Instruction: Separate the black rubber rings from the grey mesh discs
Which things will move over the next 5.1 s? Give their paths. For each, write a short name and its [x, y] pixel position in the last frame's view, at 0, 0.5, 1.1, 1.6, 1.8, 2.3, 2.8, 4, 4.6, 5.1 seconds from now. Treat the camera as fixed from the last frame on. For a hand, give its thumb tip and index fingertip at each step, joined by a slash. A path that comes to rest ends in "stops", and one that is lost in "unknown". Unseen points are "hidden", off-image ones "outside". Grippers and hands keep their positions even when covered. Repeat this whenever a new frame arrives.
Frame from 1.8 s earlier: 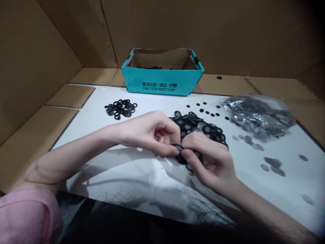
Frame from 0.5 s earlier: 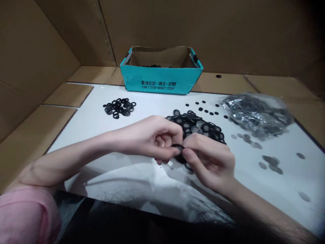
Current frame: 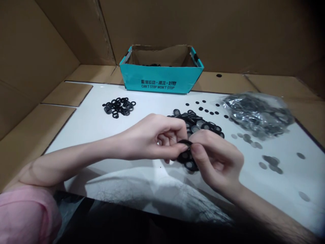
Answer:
black rubber ring with mesh insert: [185, 144] [184, 140] [187, 139] [183, 136] [181, 139] [180, 140] [187, 145] [189, 144] [183, 142] [186, 140]
left hand: [189, 152]/[180, 150] [186, 146]/[182, 147] [189, 151]/[189, 136] [183, 143]/[185, 135] [182, 143]/[178, 141] [182, 144]/[177, 142] [193, 161]/[191, 144] [193, 160]/[192, 144] [183, 145]/[182, 142] [188, 149]/[192, 132]
right hand: [187, 145]/[187, 155] [187, 143]/[186, 149] [191, 136]/[187, 148] [189, 138]/[185, 142] [186, 141]/[183, 147] [186, 141]/[184, 148] [187, 139]/[177, 146] [187, 140]/[177, 146] [179, 146]/[182, 139] [188, 144]/[179, 133]

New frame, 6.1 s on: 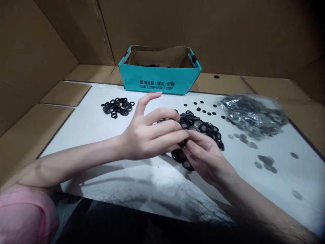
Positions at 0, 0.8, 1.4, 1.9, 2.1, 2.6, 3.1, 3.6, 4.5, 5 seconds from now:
black rubber ring: hidden hidden hidden hidden hidden [115, 104] [116, 100] [156, 118] [173, 129] [173, 132]
grey mesh disc: hidden hidden hidden hidden hidden hidden [243, 137] [205, 128] [173, 128] [173, 130]
left hand: [184, 145]/[185, 139] [186, 145]/[187, 138] [134, 97]/[134, 91] [117, 109]/[116, 102] [117, 109]/[116, 103] [117, 107]/[117, 101] [117, 100]/[115, 99] [155, 120]/[152, 117] [175, 133]/[168, 132] [176, 136]/[169, 133]
right hand: [184, 141]/[174, 134] [182, 143]/[173, 135] [200, 125]/[197, 116] [263, 148]/[266, 146] [254, 147]/[258, 146] [240, 137]/[245, 137] [244, 134]/[250, 137] [207, 129]/[209, 122] [217, 127]/[224, 124] [248, 132]/[252, 131]

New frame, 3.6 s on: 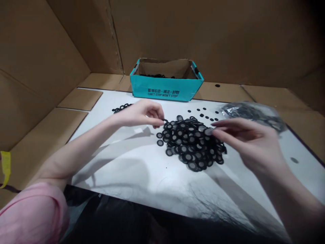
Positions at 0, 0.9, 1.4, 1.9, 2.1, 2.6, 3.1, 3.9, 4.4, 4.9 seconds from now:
black rubber ring: [166, 122] [181, 132] [181, 134] [183, 139] [182, 138] [185, 138] [185, 140] [181, 141] [182, 148] [187, 143]
grey mesh disc: [209, 131] [181, 131] [181, 133] [183, 136] [182, 136] [185, 136] [185, 139] [181, 140] [182, 148] [187, 143]
left hand: [164, 124]/[161, 122] [183, 136]/[176, 134] [183, 138]/[177, 136] [184, 143]/[180, 139] [184, 143]/[181, 139] [189, 138]/[179, 142] [188, 143]/[180, 144] [185, 145]/[178, 143] [185, 155]/[177, 151] [189, 145]/[183, 147]
right hand: [211, 132]/[212, 126] [220, 131]/[226, 129] [249, 137]/[253, 136] [186, 135]/[188, 141] [186, 136]/[187, 140] [182, 138]/[185, 147] [182, 141]/[186, 150] [184, 142]/[186, 150] [185, 149]/[188, 160] [186, 146]/[188, 157]

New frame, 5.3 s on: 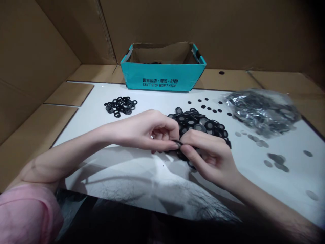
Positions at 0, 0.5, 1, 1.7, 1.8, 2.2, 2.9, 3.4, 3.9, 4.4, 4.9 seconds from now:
black rubber ring: [178, 144] [183, 140] [178, 142] [180, 140] [177, 143] [183, 135] [177, 141] [190, 143] [189, 145] hidden hidden
grey mesh disc: [178, 144] [183, 140] [178, 143] [180, 141] [177, 144] [183, 135] [177, 142] [190, 143] [189, 145] hidden hidden
left hand: [179, 149]/[170, 149] [188, 146]/[178, 143] [181, 148]/[173, 148] [184, 150]/[175, 148] [177, 151]/[171, 150] [184, 140]/[180, 139] [176, 146]/[173, 144] [190, 154]/[191, 144] [188, 156]/[192, 144] [182, 141]/[188, 115] [122, 109]/[119, 102]
right hand: [181, 145]/[182, 156] [187, 142]/[188, 153] [183, 144]/[185, 154] [185, 142]/[186, 152] [183, 144]/[183, 153] [186, 140]/[187, 146] [183, 142]/[182, 151] [190, 138]/[188, 155] [190, 138]/[188, 157] [183, 137]/[178, 134] [202, 127]/[194, 113]

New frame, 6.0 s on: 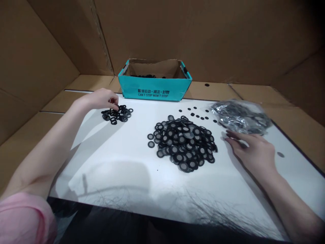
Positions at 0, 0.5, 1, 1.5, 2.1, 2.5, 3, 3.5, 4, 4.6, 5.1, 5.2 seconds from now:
black rubber ring: [117, 108] [125, 106] [162, 138] [172, 147] [171, 144] [173, 144] [170, 148] [173, 147] [169, 150] [171, 142] [166, 147] [165, 148]
grey mesh disc: [227, 136] [233, 134] [177, 143] [172, 144] [169, 142] [171, 142] [168, 146] [171, 145] [168, 149] [169, 142] [165, 147] [164, 148]
left hand: [118, 108]/[114, 108] [126, 106]/[122, 107] [161, 141]/[159, 139] [172, 154]/[168, 146] [173, 149]/[168, 146] [174, 146]/[168, 145] [170, 152]/[164, 150] [175, 148]/[166, 149] [171, 153]/[162, 154] [174, 145]/[170, 145] [169, 153]/[163, 152] [166, 153]/[162, 152]
right hand: [227, 139]/[225, 136] [231, 135]/[235, 133] [182, 141]/[186, 131] [175, 143]/[182, 138] [174, 143]/[172, 151] [172, 146]/[172, 150] [173, 149]/[177, 156] [174, 149]/[177, 156] [174, 151]/[177, 158] [174, 145]/[176, 152] [171, 148]/[173, 156] [169, 149]/[170, 156]

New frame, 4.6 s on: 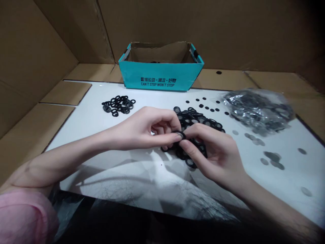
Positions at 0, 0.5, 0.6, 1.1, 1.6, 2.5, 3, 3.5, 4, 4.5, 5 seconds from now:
black rubber ring: [179, 136] [173, 141] [172, 142] [173, 143] [179, 137] [177, 140] [184, 139] [179, 136] [176, 138] [186, 140] [180, 136]
grey mesh disc: [179, 136] [173, 142] [172, 142] [173, 143] [179, 138] [177, 141] [184, 139] [179, 137] [176, 139] [186, 140] [180, 136]
left hand: [183, 139]/[178, 139] [177, 148]/[170, 147] [173, 147]/[168, 147] [172, 150]/[168, 147] [182, 142]/[176, 142] [177, 147]/[170, 146] [183, 147]/[184, 141] [177, 140]/[175, 139] [177, 144]/[173, 143] [188, 152]/[187, 142] [180, 140]/[177, 138]
right hand: [183, 139]/[185, 147] [179, 142]/[181, 151] [177, 143]/[177, 151] [179, 142]/[179, 153] [183, 141]/[184, 150] [180, 140]/[182, 150] [188, 134]/[183, 148] [182, 138]/[181, 147] [183, 139]/[181, 150] [187, 136]/[185, 152] [184, 137]/[183, 147]

